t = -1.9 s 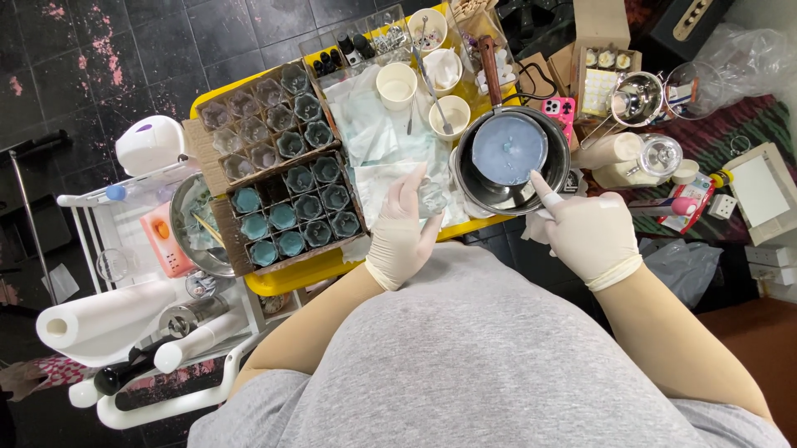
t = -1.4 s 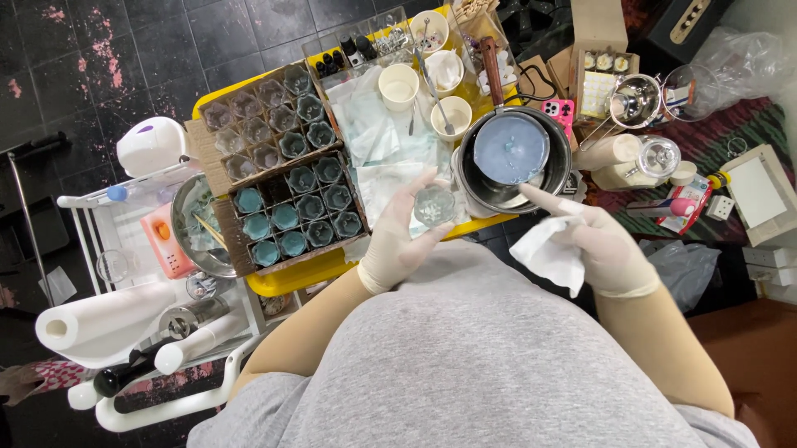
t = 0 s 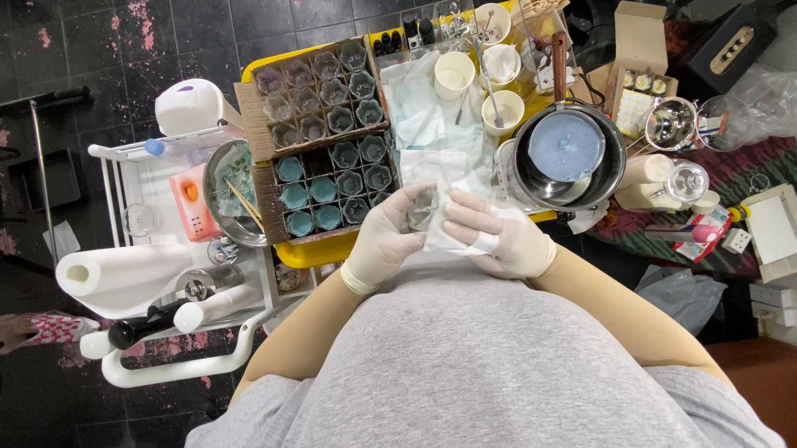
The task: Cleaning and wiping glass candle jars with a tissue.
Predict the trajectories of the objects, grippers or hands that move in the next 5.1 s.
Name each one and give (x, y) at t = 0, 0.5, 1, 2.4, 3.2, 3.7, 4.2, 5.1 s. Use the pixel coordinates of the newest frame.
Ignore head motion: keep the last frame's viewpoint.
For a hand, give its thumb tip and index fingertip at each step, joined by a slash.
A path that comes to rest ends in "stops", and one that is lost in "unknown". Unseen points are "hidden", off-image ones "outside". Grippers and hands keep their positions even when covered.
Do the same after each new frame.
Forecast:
white tissue: (458, 227) (488, 217) (474, 221) (494, 231) (483, 239) (486, 234) (486, 236) (485, 243)
clear faceted glass jar: (423, 208) (455, 228) (462, 243) (361, 162) stops
faceted glass jar with teal wax: (323, 189) (323, 189) (323, 189) (323, 189) (371, 187) (438, 190) (533, 237) (577, 216)
left hand: (435, 238)/(435, 185) (446, 241)/(461, 204) (450, 254)/(468, 218) (373, 176)/(339, 160) (367, 196)/(346, 187) (385, 201)/(363, 190) (431, 245)/(434, 203) (446, 229)/(442, 181)
right hand: (472, 252)/(445, 226) (463, 222)/(465, 183) (495, 202)/(440, 216) (499, 228)/(484, 212) (493, 223)/(466, 222) (492, 236)/(479, 219) (479, 241)/(463, 221) (491, 243)/(462, 215)

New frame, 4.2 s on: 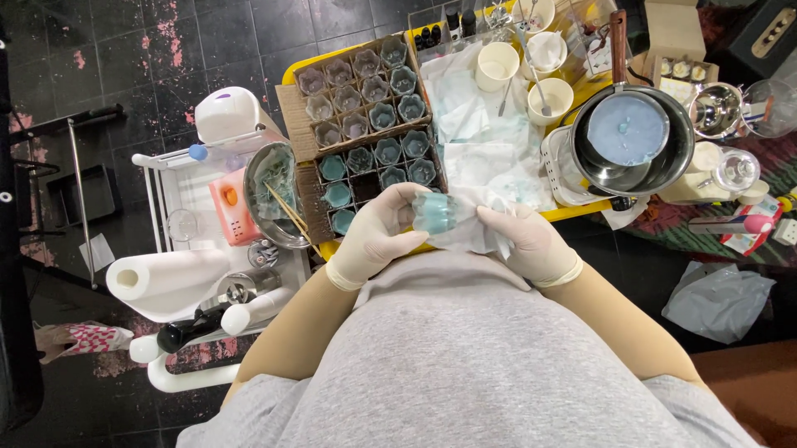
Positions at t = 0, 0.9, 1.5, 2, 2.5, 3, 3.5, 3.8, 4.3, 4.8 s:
white tissue: (483, 229) (484, 236) (480, 236) (466, 236) (464, 233) (461, 237) (536, 239) (615, 225) (622, 210) (617, 209)
faceted glass jar with teal wax: (435, 213) (451, 191) (440, 188) (431, 176) (425, 177) (427, 182) (445, 179) (491, 181) (501, 190) (501, 189)
left hand: (427, 239)/(430, 198) (441, 223)/(435, 174) (446, 219)/(439, 174) (446, 205)/(435, 165) (448, 207)/(432, 165) (443, 210)/(432, 168) (451, 207)/(435, 165) (451, 212)/(439, 172) (456, 219)/(447, 180) (453, 219)/(442, 180)
right hand: (477, 233)/(459, 214) (489, 236)/(460, 208) (483, 232)/(458, 208) (471, 235)/(452, 225) (467, 234)/(447, 197) (460, 236)/(445, 238) (550, 227)/(515, 189) (618, 223)/(637, 160) (625, 216)/(631, 153) (618, 215)/(614, 167)

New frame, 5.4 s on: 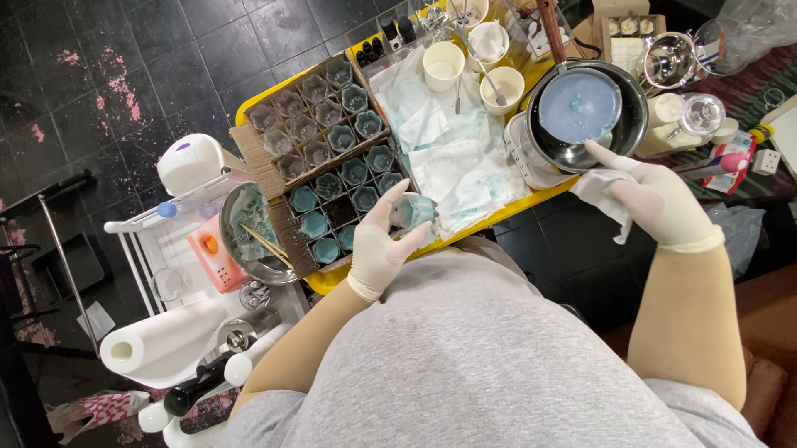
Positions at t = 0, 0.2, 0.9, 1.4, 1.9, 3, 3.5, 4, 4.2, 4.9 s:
white tissue: (604, 197) (587, 213) (466, 227) (464, 229) (462, 230) (452, 227) (453, 228) (465, 220) (481, 217) hidden
faceted glass jar with teal wax: (415, 212) (418, 212) (415, 210) (415, 215) (415, 216) (408, 216) (409, 220) (418, 218) (430, 212) (430, 218)
left hand: (426, 225)/(409, 183) (431, 231)/(408, 183) (427, 224)/(405, 183) (429, 226)/(413, 188) (431, 226)/(413, 188) (430, 224)/(411, 187) (432, 230)/(416, 193) (446, 229)/(431, 190) (448, 225)/(434, 187) (445, 223)/(437, 195)
right hand: (612, 188)/(588, 152) (589, 202)/(570, 166) (469, 244)/(434, 199) (465, 244)/(433, 204) (462, 245)/(432, 205) (455, 243)/(421, 204) (457, 241)/(419, 213) (466, 235)/(426, 211) (491, 224)/(464, 216) (583, 177)/(578, 125)

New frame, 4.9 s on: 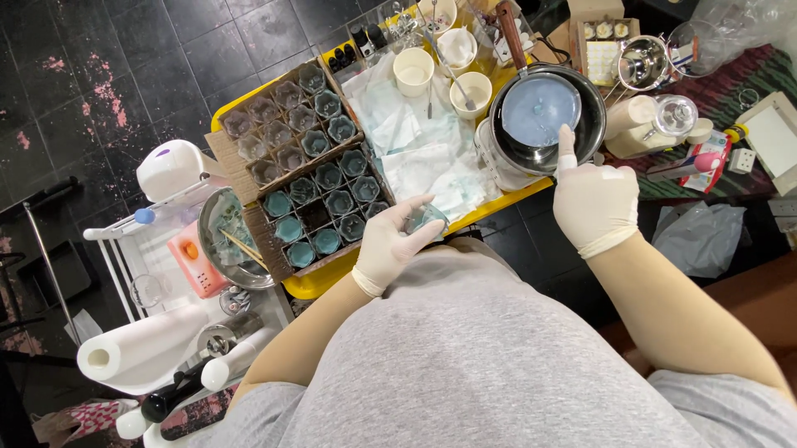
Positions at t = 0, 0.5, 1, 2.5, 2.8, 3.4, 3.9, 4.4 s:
white tissue: hidden hidden hidden (570, 159) (569, 172) (580, 186) (456, 206) (451, 217)
faceted glass jar with teal wax: (425, 220) (426, 227) (427, 232) (425, 233) (426, 233) (424, 224) (415, 220) (400, 227)
left hand: (440, 226)/(432, 197) (437, 231)/(432, 203) (439, 237)/(437, 209) (436, 236)/(435, 209) (437, 236)/(436, 211) (435, 237)/(427, 193) (421, 244)/(416, 192) (417, 241)/(395, 203)
right hand: (576, 179)/(571, 128) (576, 180)/(572, 136) (580, 176)/(578, 135) (578, 174)/(579, 121) (578, 177)/(578, 121) (569, 179)/(575, 145) (457, 194)/(426, 183) (441, 222)/(415, 207)

